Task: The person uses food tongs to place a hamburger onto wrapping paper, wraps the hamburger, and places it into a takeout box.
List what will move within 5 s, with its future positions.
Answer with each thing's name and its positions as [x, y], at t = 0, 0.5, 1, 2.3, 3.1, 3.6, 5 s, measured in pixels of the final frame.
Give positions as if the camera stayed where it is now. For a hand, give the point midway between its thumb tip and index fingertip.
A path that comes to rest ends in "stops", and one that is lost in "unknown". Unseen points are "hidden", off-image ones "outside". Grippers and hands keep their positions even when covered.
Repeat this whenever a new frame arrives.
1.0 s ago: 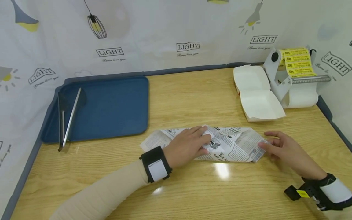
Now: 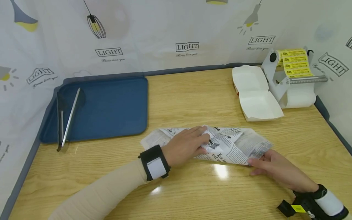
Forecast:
hamburger in newsprint wrapping paper: [213, 144] [213, 143] [212, 144] [211, 143] [204, 146] [200, 143] [205, 143]
left hand: [206, 147] [206, 147] [206, 146] [207, 146] [205, 139] [188, 141] [196, 148]
right hand: [245, 153] [244, 147] [225, 153] [222, 133] [209, 136] [211, 136] [223, 154]

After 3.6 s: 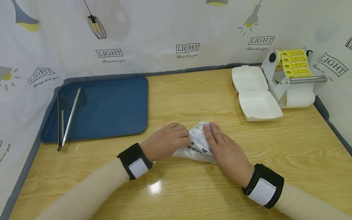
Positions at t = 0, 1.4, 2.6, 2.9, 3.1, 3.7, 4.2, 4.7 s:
left hand: [187, 141] [196, 147] [197, 148] [196, 148] [197, 149] [198, 143] [168, 124] [147, 145]
right hand: [210, 136] [223, 154] [218, 137] [210, 142] [209, 143] [205, 143] stops

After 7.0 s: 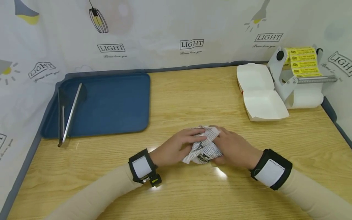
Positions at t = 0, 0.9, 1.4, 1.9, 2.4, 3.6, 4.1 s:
left hand: [199, 139] [207, 142] [206, 143] [207, 144] [206, 144] [189, 130] [184, 127]
right hand: [207, 145] [210, 143] [222, 138] [225, 145] [217, 136] [206, 141] [207, 142]

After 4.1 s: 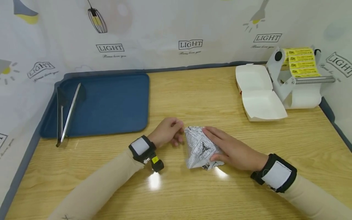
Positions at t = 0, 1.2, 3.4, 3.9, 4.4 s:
left hand: [183, 127] [198, 146] [196, 143] unknown

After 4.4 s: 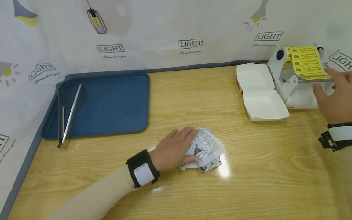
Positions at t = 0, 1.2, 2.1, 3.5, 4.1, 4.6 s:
yellow sticker label: [318, 78] [316, 86] [215, 136] [209, 152] [208, 148] [209, 149]
right hand: [320, 78] [297, 90] [220, 138] [203, 149] [204, 145] [206, 147]

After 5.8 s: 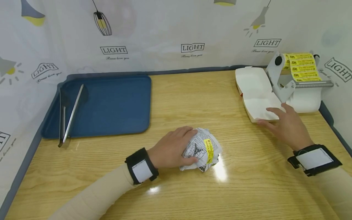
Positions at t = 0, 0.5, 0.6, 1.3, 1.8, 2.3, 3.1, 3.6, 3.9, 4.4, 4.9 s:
hamburger in newsprint wrapping paper: [201, 150] [201, 150] [199, 149] [181, 150] [179, 147] [176, 148] [175, 145] [208, 149] [219, 154] [221, 156] [220, 158]
white clamshell takeout box: [259, 95] [250, 100] [244, 103] [219, 134] [219, 132] [219, 132] [219, 132] [219, 132] [219, 132] [219, 132] [222, 133]
yellow sticker label: [209, 150] [208, 150] [207, 150] [187, 150] [187, 148] [185, 149] [186, 143] [221, 147] [232, 151] stops
left hand: [197, 143] [196, 143] [195, 143] [178, 144] [175, 143] [173, 147] [173, 145] [202, 149] [212, 153] stops
right hand: [258, 116] [251, 129] [247, 135] [227, 177] [206, 150] [183, 143] [183, 142] [214, 143] [225, 147] [225, 150] [222, 150]

